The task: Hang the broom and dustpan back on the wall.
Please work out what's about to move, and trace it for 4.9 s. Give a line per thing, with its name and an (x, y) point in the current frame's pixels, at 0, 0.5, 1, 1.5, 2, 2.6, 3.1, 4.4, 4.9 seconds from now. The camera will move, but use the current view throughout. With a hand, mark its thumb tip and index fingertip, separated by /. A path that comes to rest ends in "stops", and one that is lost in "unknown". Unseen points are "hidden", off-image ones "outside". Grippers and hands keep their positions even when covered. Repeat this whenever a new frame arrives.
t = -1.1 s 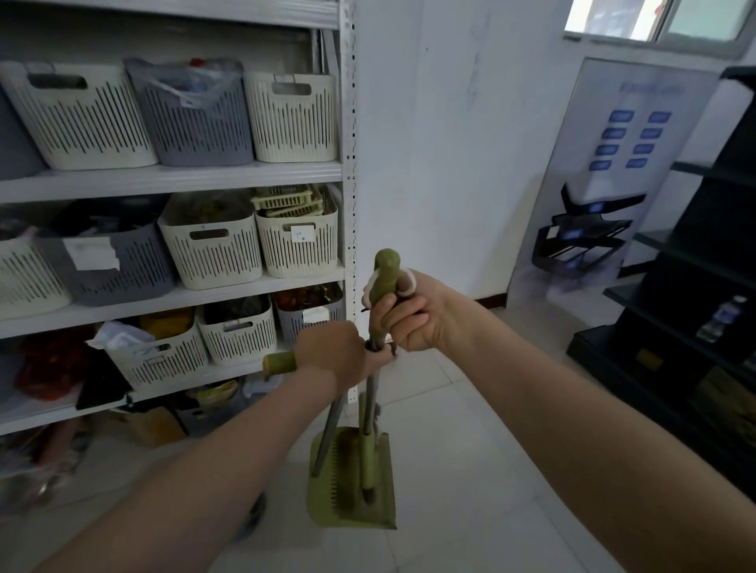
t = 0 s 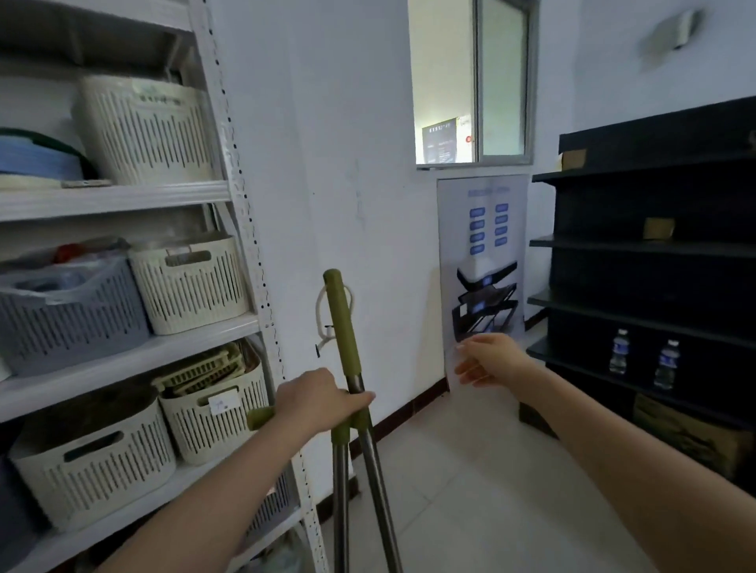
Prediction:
green broom and dustpan set: (359, 423) (396, 341) (406, 283) (402, 259) (388, 245) (360, 239) (340, 237) (329, 242) (329, 248)
left hand: (377, 390)/(334, 405) (408, 305)/(373, 311) (411, 258)/(383, 269) (407, 241)/(386, 249) (392, 231)/(375, 238) (364, 228)/(350, 234) (345, 229)/(332, 233) (334, 235)/(320, 239) (334, 244)/(321, 247)
right hand: (461, 350)/(455, 354) (484, 276)/(484, 278) (481, 244)/(478, 247) (428, 223)/(423, 225) (407, 213)/(404, 215) (364, 202)/(358, 206) (336, 195)/(329, 201) (316, 193)/(315, 193) (320, 198)/(318, 200)

